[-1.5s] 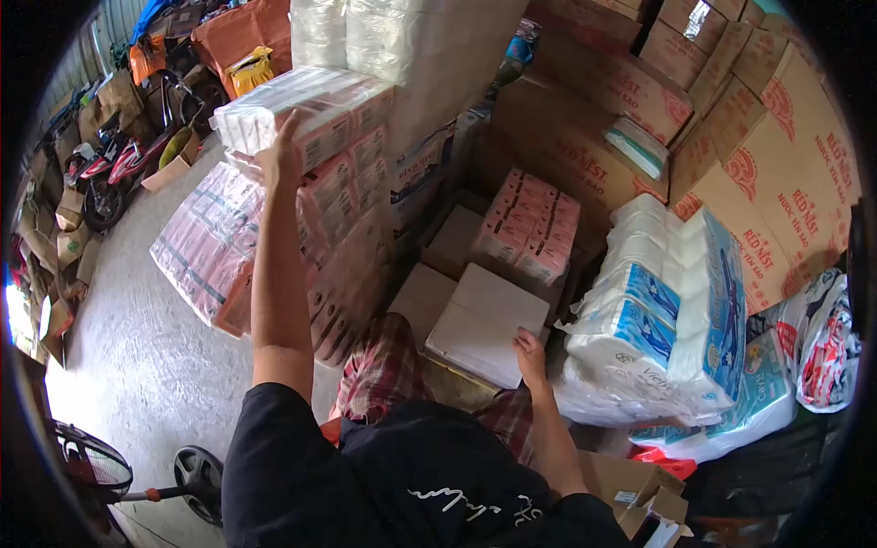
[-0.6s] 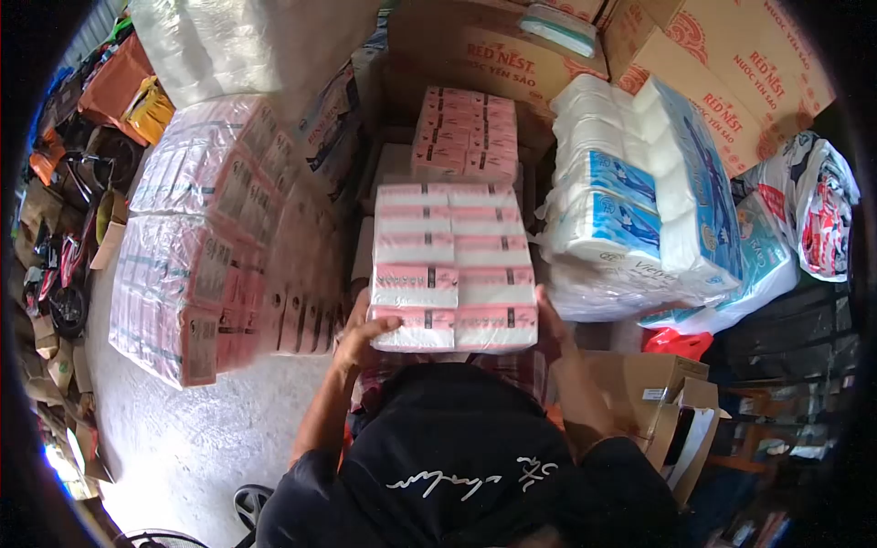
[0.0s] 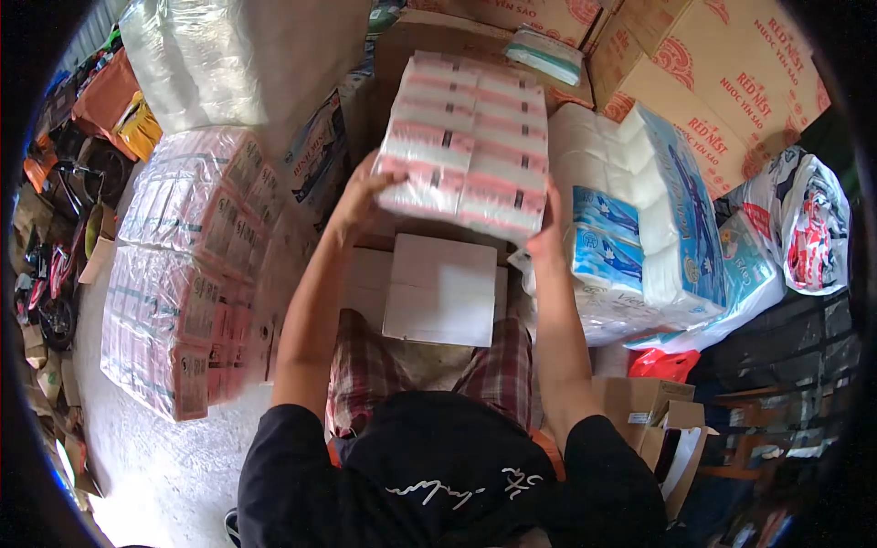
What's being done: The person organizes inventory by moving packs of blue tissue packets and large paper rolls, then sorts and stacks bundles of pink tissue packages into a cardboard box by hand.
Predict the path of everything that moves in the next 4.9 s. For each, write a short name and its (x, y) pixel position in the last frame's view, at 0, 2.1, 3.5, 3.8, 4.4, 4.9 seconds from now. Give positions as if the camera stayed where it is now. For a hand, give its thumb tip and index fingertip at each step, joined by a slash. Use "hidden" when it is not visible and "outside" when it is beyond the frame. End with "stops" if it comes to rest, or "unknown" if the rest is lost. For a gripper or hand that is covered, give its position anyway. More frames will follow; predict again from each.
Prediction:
white and pink tissue pack: (466, 144) (453, 161) stops
pink tissue pack with black stripes: (164, 326) (163, 321) (437, 272) (441, 287) stops
left hand: (402, 178)/(408, 156) (122, 376)/(104, 357) (372, 317)/(361, 279) (391, 331)/(384, 307) (303, 495)/(297, 534) (268, 477)/(258, 521)
right hand: (549, 182)/(529, 167) (239, 380)/(243, 357) (495, 290)/(499, 275) (483, 303)/(491, 292) stops

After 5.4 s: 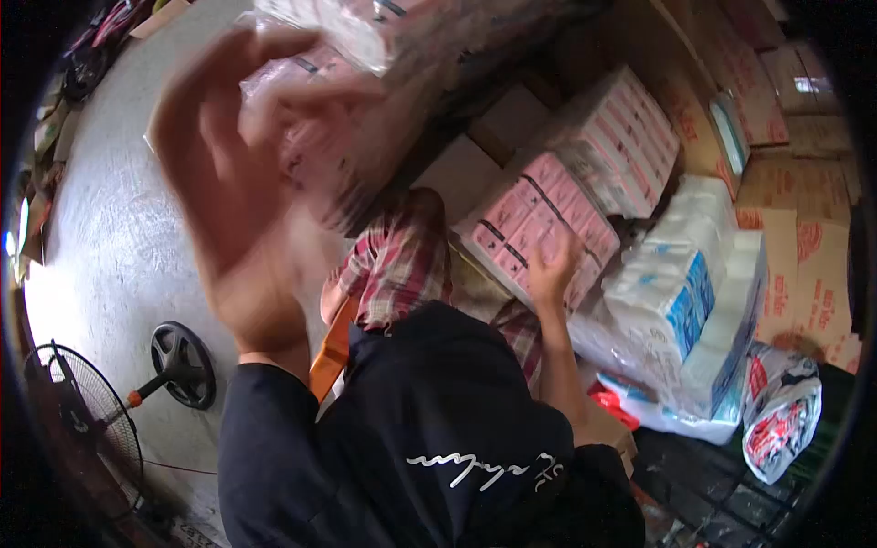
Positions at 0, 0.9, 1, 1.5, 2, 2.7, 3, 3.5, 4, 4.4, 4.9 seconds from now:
pink tissue pack with black stripes: (539, 230) (565, 232) (565, 232) (565, 232) (565, 232) hidden hidden hidden hidden hidden hidden
pink tissue pack with black stripes: (363, 21) outside outside (417, 53) (567, 178) (556, 239) stops
pink tissue pack with black stripes: (308, 116) (308, 116) (308, 116) (308, 116) (308, 116) (308, 116) (308, 116) (260, 123) (273, 154) (265, 158) (401, 123)
left hand: (342, 190)/(221, 22) outside outside (309, 72)/(300, 26) (531, 209)/(516, 131) (515, 258)/(514, 203) (510, 257)/(501, 197) (176, 93)/(157, 99) (171, 175)/(181, 177) (166, 221)/(170, 206) (241, 236)/(220, 160)
right hand: (535, 241)/(557, 225) (419, 72)/(422, 63) (438, 56)/(424, 55) (546, 134)/(508, 120) (635, 295)/(629, 269) (586, 316)/(590, 304) (585, 314)/(590, 304) (571, 273)/(589, 253) (354, 253)/(361, 208) (337, 241)/(337, 203) (514, 292)/(525, 191)

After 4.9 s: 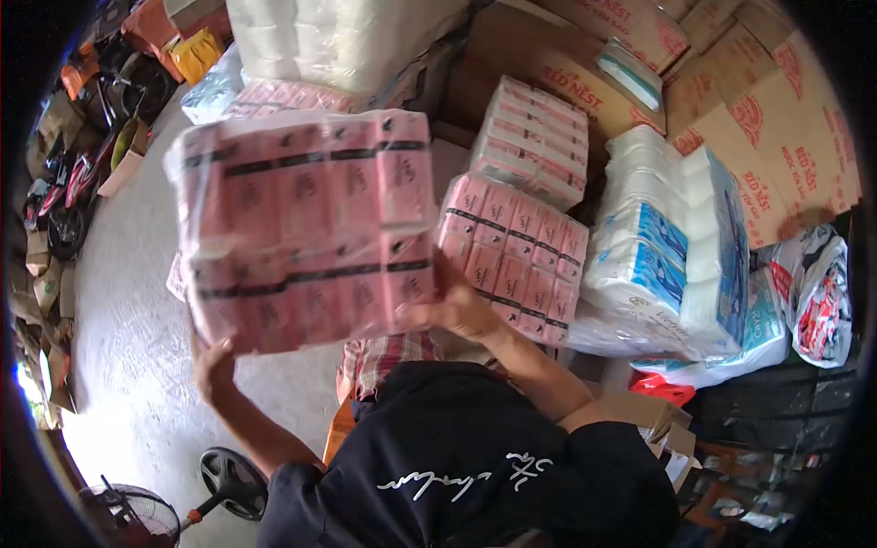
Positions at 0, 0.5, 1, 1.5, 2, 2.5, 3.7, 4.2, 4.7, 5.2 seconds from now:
pink tissue pack with black stripes: (304, 230) (496, 240) (495, 251) (530, 171) (553, 122) (546, 122) stops
pink tissue pack with black stripes: (290, 100) (290, 100) (290, 100) (290, 100) (290, 100) (290, 100) (254, 152) (245, 224) (276, 215) (418, 227)
left hand: (227, 344)/(201, 295) (391, 247)/(402, 185) (435, 287)/(420, 254) (496, 192)/(476, 136) (522, 105)/(520, 99) (509, 121)/(507, 125) (261, 152)/(274, 167) (310, 258)/(313, 250) (206, 229)/(209, 225) (293, 247)/(309, 240)
right hand: (408, 322)/(406, 241) (601, 292)/(566, 268) (606, 278)/(592, 259) (593, 232)/(584, 218) (599, 156)/(596, 152) (588, 164)/(582, 164) (555, 225)/(569, 208) (377, 245)/(374, 236) (334, 256)/(351, 231) (495, 296)/(505, 244)

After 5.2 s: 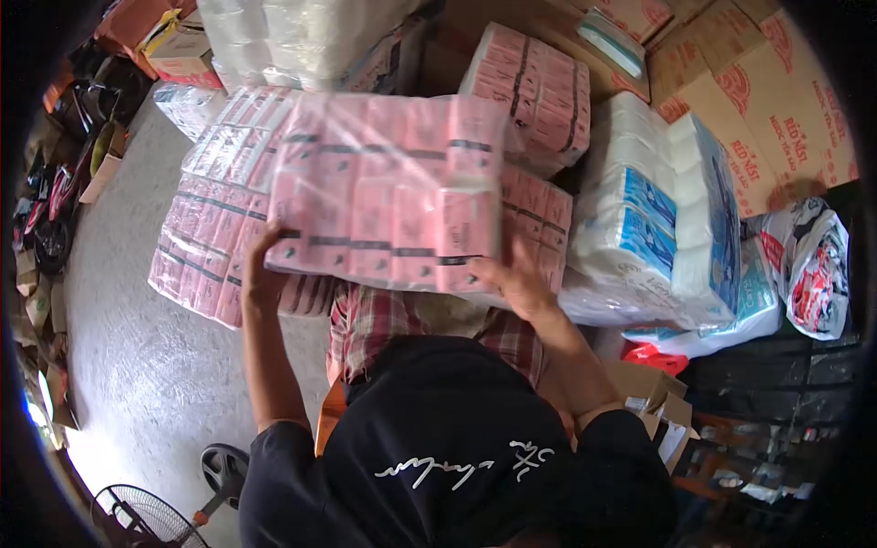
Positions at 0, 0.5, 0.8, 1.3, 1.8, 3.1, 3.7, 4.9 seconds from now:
pink tissue pack with black stripes: (388, 192) (504, 222) (503, 220) (491, 220) stops
pink tissue pack with black stripes: (206, 249) (206, 249) (206, 249) (206, 249) (214, 251) (314, 185) (571, 43) (505, 64)
left hand: (267, 228)/(283, 220) (427, 225)/(421, 203) (435, 232)/(427, 216) (318, 221)/(308, 206) (199, 284)/(215, 271) (228, 286)/(245, 255) (510, 8)/(517, 10) (314, 172)/(308, 172)
right hand: (476, 264)/(485, 210) (584, 292)/(582, 264) (567, 285)/(571, 261) (565, 281)/(577, 258) (571, 278)/(577, 255) (535, 242)/(495, 164) (635, 107)/(638, 88) (582, 133)/(591, 132)

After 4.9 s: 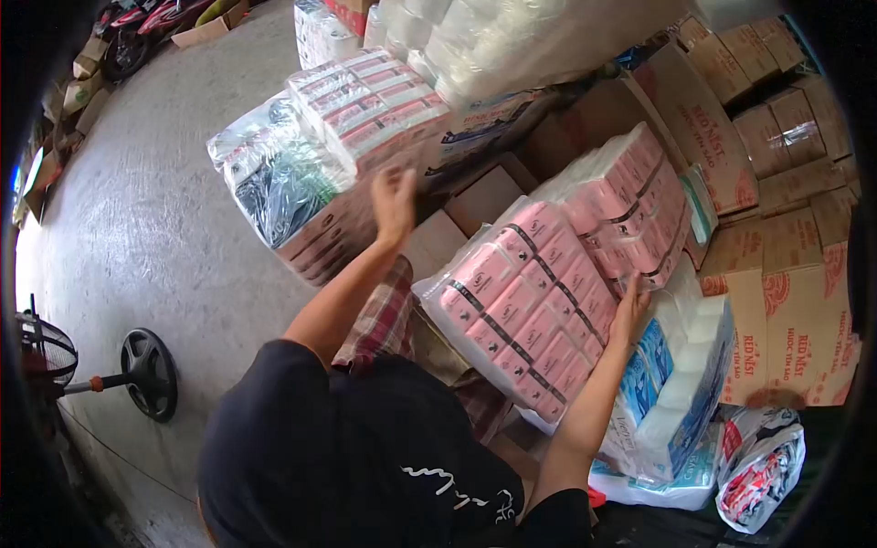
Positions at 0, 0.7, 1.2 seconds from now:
left hand: (411, 172)/(403, 166) (333, 102)/(333, 122) (333, 109)/(343, 109)
right hand: (639, 274)/(644, 274) (582, 327)/(601, 309) (587, 330)/(606, 317)

